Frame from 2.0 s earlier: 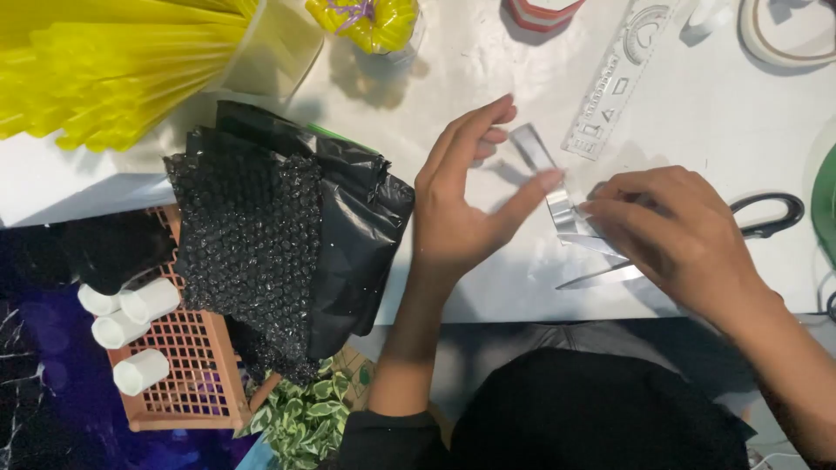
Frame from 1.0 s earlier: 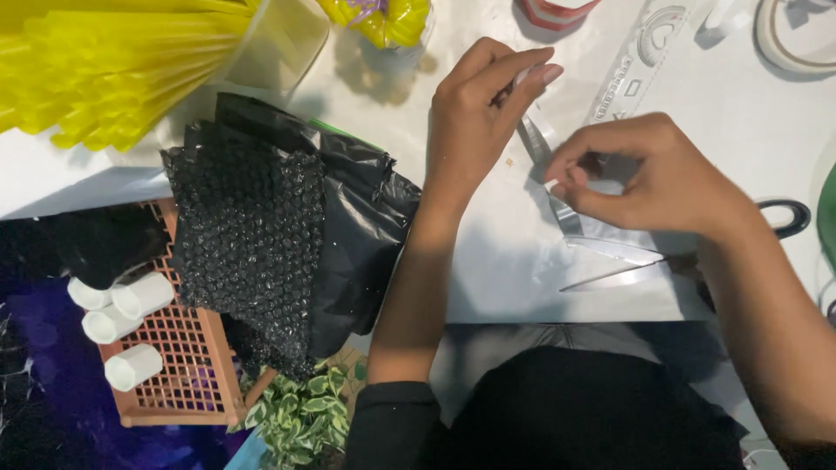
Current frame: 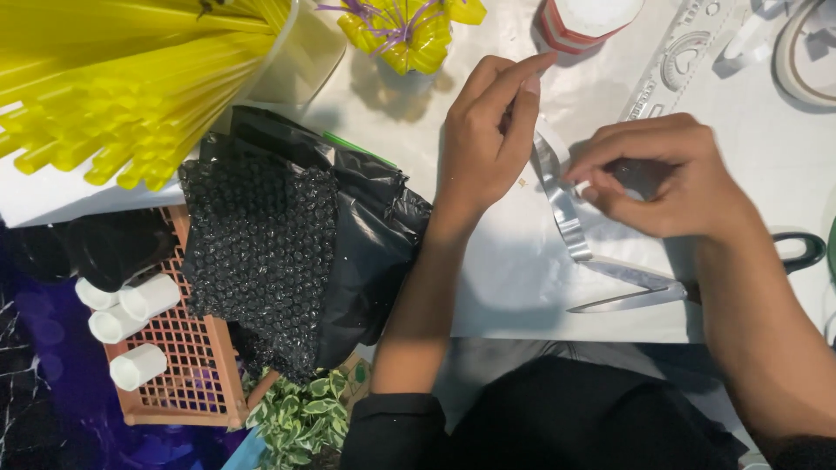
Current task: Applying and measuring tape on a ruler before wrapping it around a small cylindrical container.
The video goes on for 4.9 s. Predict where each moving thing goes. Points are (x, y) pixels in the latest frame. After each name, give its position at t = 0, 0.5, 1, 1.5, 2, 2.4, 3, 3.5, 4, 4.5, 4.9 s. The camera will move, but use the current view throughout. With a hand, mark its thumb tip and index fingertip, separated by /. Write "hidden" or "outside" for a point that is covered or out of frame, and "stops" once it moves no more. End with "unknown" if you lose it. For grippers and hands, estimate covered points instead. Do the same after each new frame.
shiny silver foil strip: (556, 196) (544, 182) (569, 192) (578, 174) (583, 164) (587, 176) (567, 183) (569, 198) (575, 208) (575, 209) (576, 202)
white double-sided tape strip: (579, 187) (568, 173) (590, 172) (597, 182) (622, 184) (653, 188) (599, 229) (601, 237) (602, 235) (627, 232) (654, 217)
left hand: (530, 83)/(554, 57) (540, 85)/(534, 95) (563, 124)/(588, 66) (558, 146)/(591, 65) (595, 186)/(603, 75) (572, 204)/(607, 84) (571, 214)/(597, 89) (560, 213)/(579, 150) (562, 281)/(574, 239) (601, 286)/(586, 243) (614, 285)/(615, 232)
right hand: (584, 181)/(565, 177) (612, 201)/(576, 188) (644, 187)/(627, 175) (659, 176)/(638, 167) (670, 160)/(659, 161) (743, 119)/(732, 113) (650, 260)/(588, 175) (641, 236)/(579, 181) (640, 233)/(578, 173) (670, 226)/(587, 215) (683, 216)/(578, 211)

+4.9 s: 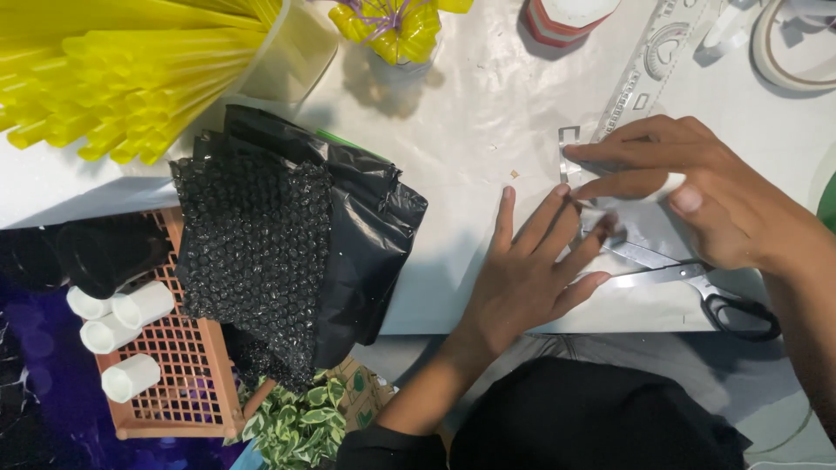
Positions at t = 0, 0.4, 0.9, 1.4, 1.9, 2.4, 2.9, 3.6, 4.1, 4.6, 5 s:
shiny silver foil strip: (570, 188) (581, 200) (582, 203) (578, 182) (576, 142) (569, 142) (575, 151) (567, 155) (564, 157) stops
white double-sided tape strip: (647, 196) (617, 194) (600, 218) (592, 200) (590, 167) (596, 171) (648, 103) (618, 131) (608, 145) (595, 150) (586, 145)
left hand: (611, 271)/(609, 218) (616, 275)/(595, 226) (620, 276)/(592, 245) (627, 276)/(605, 229) (602, 193)/(608, 190) (575, 204)/(587, 207) (586, 206)/(585, 218) (589, 205)/(581, 220) (586, 206)/(579, 216) (582, 212)/(581, 232) (577, 209)/(581, 233)
right hand: (675, 189)/(572, 197) (645, 255)/(577, 193) (620, 190)/(568, 174) (582, 156)/(576, 151) (584, 122)/(581, 119) (588, 121)/(581, 110) (595, 130)/(575, 103) (594, 143)/(560, 93) (603, 148)/(563, 105) (605, 169)/(569, 127) (579, 162)/(568, 123)

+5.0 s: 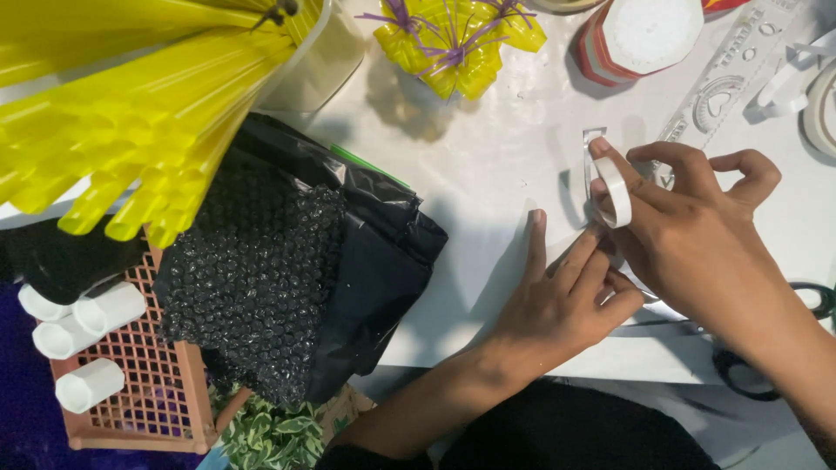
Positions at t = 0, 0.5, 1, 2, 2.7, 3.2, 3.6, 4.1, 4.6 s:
shiny silver foil strip: (593, 214) (598, 221) (591, 222) (599, 224) (596, 231) (596, 229) (592, 225) (573, 233) (566, 226)
white double-sided tape strip: (615, 198) (568, 221) (612, 212) (569, 216) (562, 225) (566, 218) (584, 190) (568, 184) (569, 184)
left hand: (602, 266)/(604, 291) (613, 293)/(607, 302) (609, 288)/(605, 309) (608, 290)/(603, 313) (643, 298)/(608, 301) (624, 288)/(606, 292) (616, 299)/(602, 247) (588, 296)/(555, 178) (593, 295)/(547, 178)
right hand: (605, 214)/(599, 174) (625, 225)/(610, 205) (624, 240)/(603, 159) (600, 241)/(603, 152) (599, 245)/(594, 148) (595, 245)/(593, 143) (592, 237)/(592, 142) (569, 230)/(573, 133) (565, 221)/(571, 132)

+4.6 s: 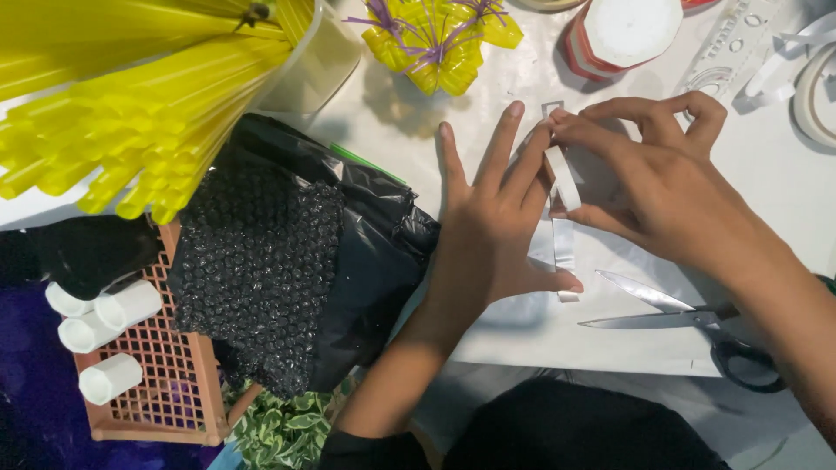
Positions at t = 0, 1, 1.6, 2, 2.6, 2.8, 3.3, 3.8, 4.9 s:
shiny silver foil strip: (562, 219) (564, 214) (564, 213) (562, 206) (559, 210) (562, 208) (576, 211) (576, 205) (583, 197)
white double-sided tape strip: (563, 178) (567, 126) (580, 127) (545, 230) (532, 238) (550, 222) (602, 81) (592, 84) (600, 71)
left hand: (590, 288)/(542, 173) (583, 293)/(544, 143) (583, 298)/(559, 122) (584, 288)/(560, 114) (594, 276)/(559, 115) (589, 297)/(564, 120) (584, 295)/(558, 122) (586, 297)/(568, 146) (603, 295)/(612, 163)
right hand: (560, 214)/(563, 127) (574, 159)/(598, 149) (592, 143)/(613, 147) (570, 215)/(583, 226) (574, 214)/(573, 232) (568, 222)/(588, 228) (589, 97)/(632, 91) (599, 68)/(648, 79) (597, 58)/(645, 72)

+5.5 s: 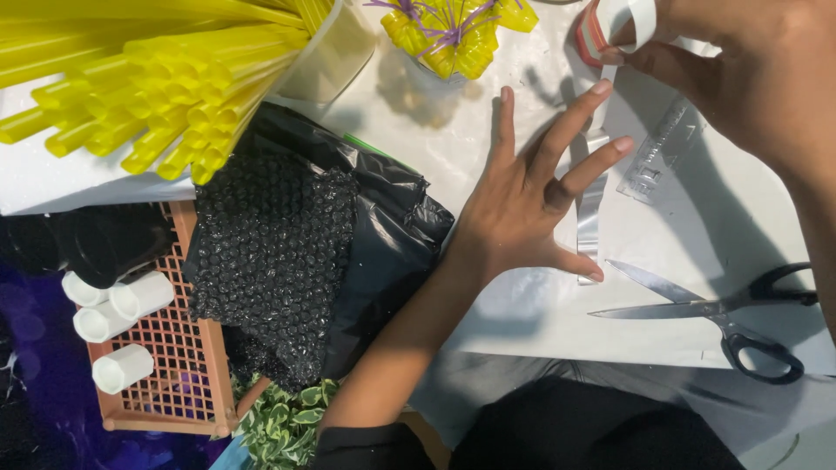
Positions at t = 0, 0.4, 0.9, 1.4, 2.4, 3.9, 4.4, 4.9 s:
shiny silver foil strip: (592, 191) (592, 188) (590, 188) (585, 186) (580, 198) (574, 185) stops
white double-sided tape strip: (619, 52) (674, 53) (648, 138) (644, 143) (587, 163) (554, 207) stops
left hand: (598, 283)/(624, 139) (615, 285)/(621, 124) (615, 286)/(575, 145) (615, 282)/(580, 124) (609, 288)/(571, 95) (610, 266)/(578, 112) (611, 251)/(582, 100) (607, 239)/(581, 93)
right hand: (609, 46)/(668, 59) (636, 79)/(653, 78) (622, 151)/(662, 155) (615, 151)/(672, 159) (583, 161)/(620, 169) (581, 187)/(581, 200) (585, 183)/(586, 201) (586, 181)/(589, 205)

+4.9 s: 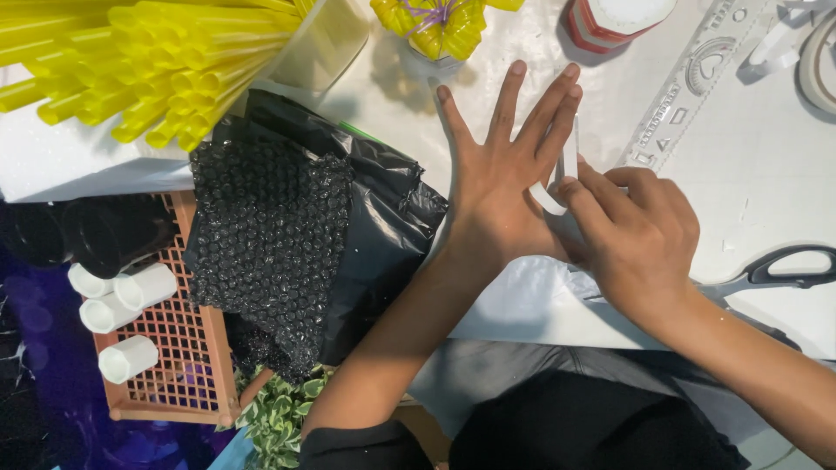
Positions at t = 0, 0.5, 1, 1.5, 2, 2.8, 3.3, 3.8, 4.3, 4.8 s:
white double-sided tape strip: (553, 197) (552, 197) (555, 195) (551, 197) (545, 195) (538, 194) (539, 194) (542, 199) (548, 207) (554, 221)
left hand: (601, 229)/(573, 83) (608, 249)/(574, 83) (599, 250)/(575, 82) (597, 250)/(576, 83) (590, 263)/(576, 81) (597, 258)/(575, 81) (605, 255)/(574, 81) (601, 241)/(573, 80) (595, 254)/(573, 80) (590, 261)/(575, 80)
right hand: (579, 171)/(582, 195) (579, 176)/(577, 195) (584, 194)/(574, 188) (593, 185)/(577, 195) (581, 209)/(574, 200) (593, 201)/(564, 195) (600, 214)/(570, 204) (624, 197)/(582, 212) (627, 199)/(585, 212) (595, 202)/(583, 217)

